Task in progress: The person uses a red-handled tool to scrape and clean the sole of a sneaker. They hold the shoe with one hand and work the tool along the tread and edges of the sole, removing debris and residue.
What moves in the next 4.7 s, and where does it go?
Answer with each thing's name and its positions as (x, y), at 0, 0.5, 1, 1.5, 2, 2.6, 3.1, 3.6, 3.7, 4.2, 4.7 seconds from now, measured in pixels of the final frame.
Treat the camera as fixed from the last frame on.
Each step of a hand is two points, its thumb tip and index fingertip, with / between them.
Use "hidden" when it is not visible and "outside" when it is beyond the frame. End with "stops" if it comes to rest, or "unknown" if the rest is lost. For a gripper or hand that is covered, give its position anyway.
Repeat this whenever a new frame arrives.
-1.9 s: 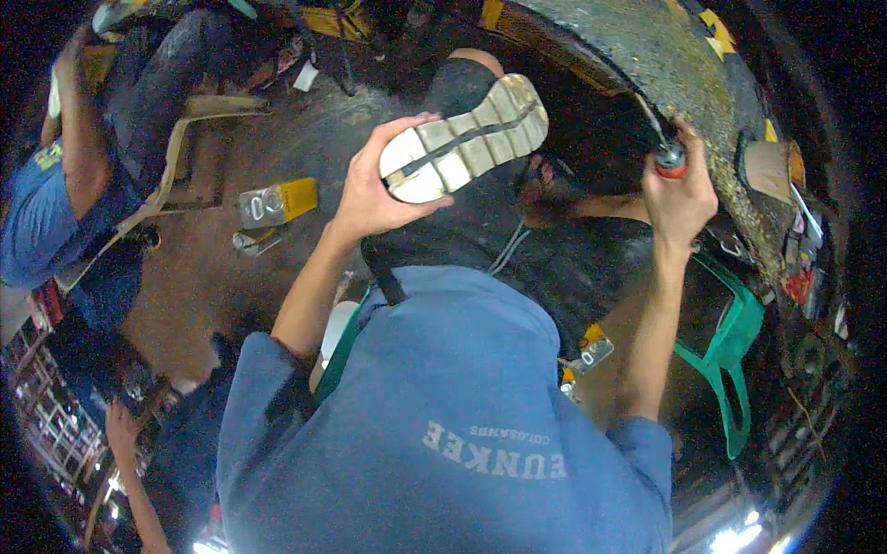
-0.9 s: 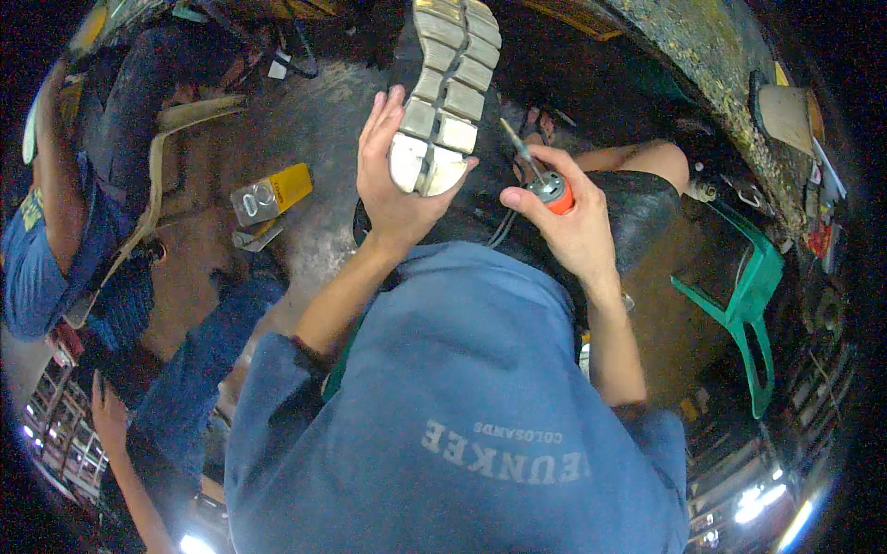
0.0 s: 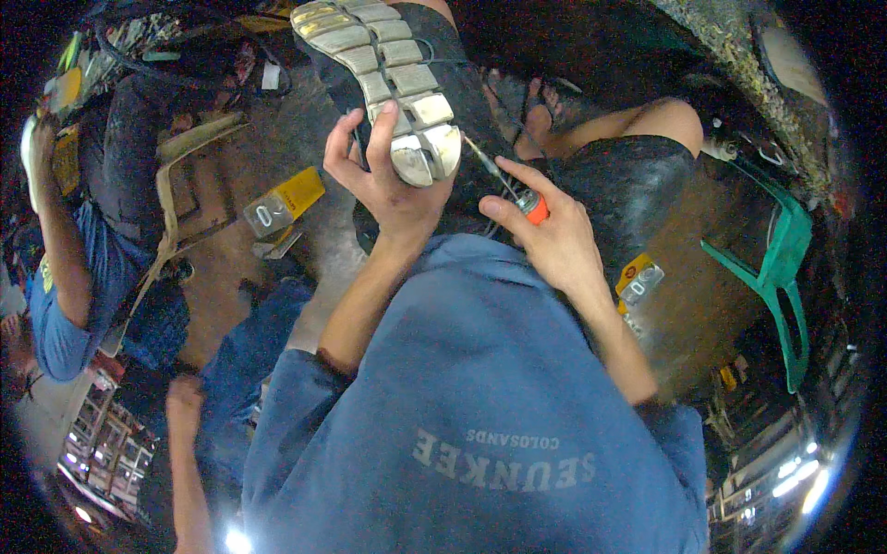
red-handled tool: (527, 202) (516, 205) (521, 198) (512, 197) (508, 200) (506, 192) (505, 201) (502, 209) (502, 209) (505, 217) (499, 206)
left hand: (453, 141)/(386, 104) (447, 141)/(407, 116) (458, 138)/(421, 113) (452, 142)/(412, 116) (450, 146)/(395, 119) (451, 147)/(385, 116) (445, 147)/(381, 114) unknown
right hand: (478, 207)/(502, 170) (473, 208)/(499, 175) (473, 196)/(506, 171) (462, 196)/(494, 171) (457, 202)/(490, 174) (456, 191)/(483, 167) (455, 203)/(481, 173) (451, 217)/(478, 178) (450, 216)/(477, 177) (454, 224)/(480, 186) (448, 214)/(477, 176)

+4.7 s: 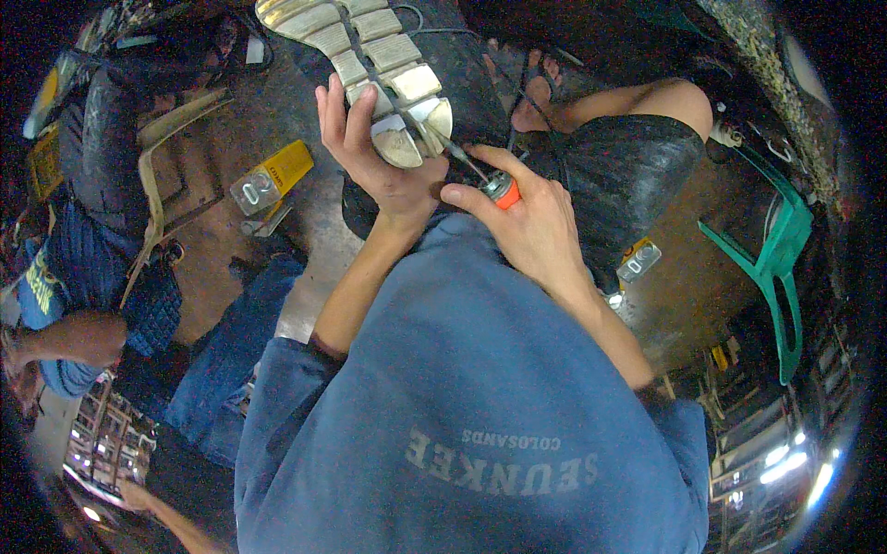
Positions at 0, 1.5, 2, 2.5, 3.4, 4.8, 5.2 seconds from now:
red-handled tool: (499, 187) (506, 204) (499, 193) (505, 190) (589, 64) (578, 50) (579, 56)
left hand: (443, 121)/(367, 90) (440, 115)/(360, 89) (435, 116)/(361, 90) (437, 122)/(364, 89) (430, 112)/(342, 84) (430, 110)/(337, 83) (430, 109)/(335, 84)
right hand: (445, 197)/(475, 154) (455, 217)/(480, 169) (445, 205)/(474, 160) (450, 200)/(477, 161) outside/(576, 22) outside/(577, 19) outside/(579, 26)

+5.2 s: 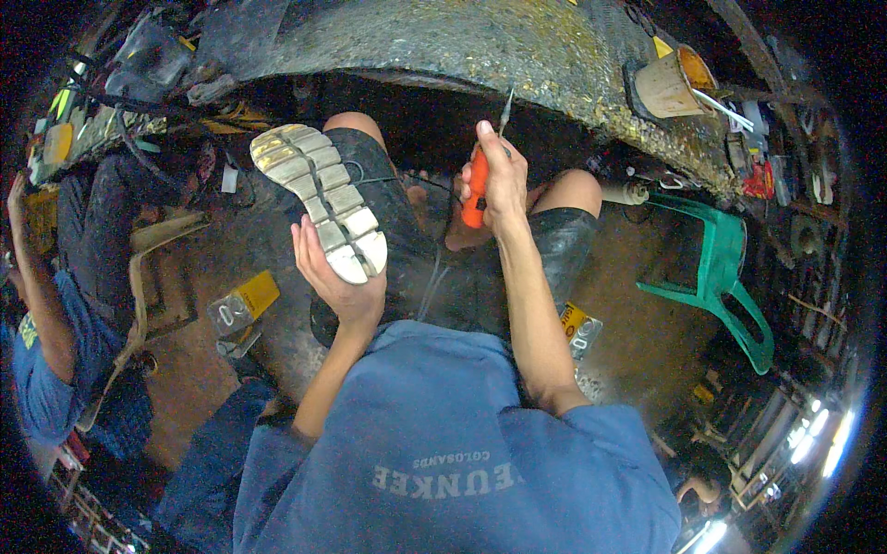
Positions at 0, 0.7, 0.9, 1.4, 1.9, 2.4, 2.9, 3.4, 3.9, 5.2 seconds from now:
black sneaker with white sole: (327, 197) (353, 195) (354, 194) (358, 204) (356, 201) (354, 199) (353, 197) (352, 196) (355, 197) (404, 186)
red-handled tool: (478, 179) (476, 258) (477, 255) (472, 258) (471, 258) (500, 243) (499, 196) (499, 207) (501, 207) (479, 197)
left hand: (375, 241)/(307, 224) (405, 246)/(317, 215) (406, 242)/(319, 211) (407, 250)/(324, 212) unknown
right hand: (482, 123)/(476, 154) (433, 275)/(457, 247) (435, 272)/(463, 248) (433, 274)/(469, 246) (432, 276)/(464, 246) (472, 207)/(478, 229) (518, 132)/(492, 163) (521, 143)/(486, 173) (518, 146)/(491, 179) (424, 222)/(449, 165)

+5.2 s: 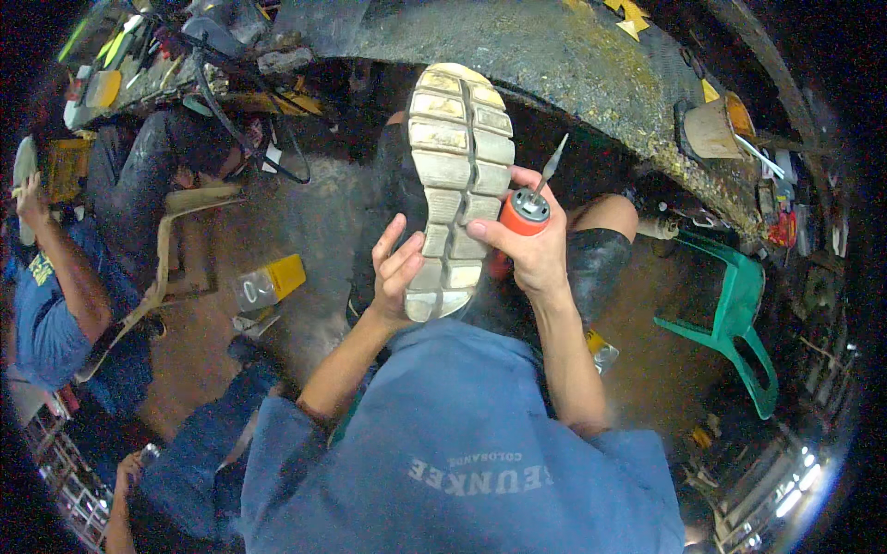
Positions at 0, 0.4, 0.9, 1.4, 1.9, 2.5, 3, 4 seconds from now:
black sneaker with white sole: (456, 187) (446, 201) (395, 216) (399, 221) (433, 248) (449, 229) (449, 209) hidden
red-handled tool: (527, 208) (541, 195) (520, 167) (485, 245) (508, 252) (529, 217) (567, 275) (548, 278)
left hand: (461, 292)/(422, 257) (378, 269)/(342, 121) (380, 282)/(351, 137) (406, 280)/(325, 205) (376, 230)/(433, 229) (386, 207)/(473, 211) (377, 209)/(476, 200) unknown
right hand: (473, 224)/(501, 173) (495, 239)/(493, 173) (481, 214)/(479, 149) (443, 265)/(456, 198) (473, 262)/(477, 212) (507, 227)/(497, 175) (527, 283)/(572, 262) (511, 274)/(558, 271)

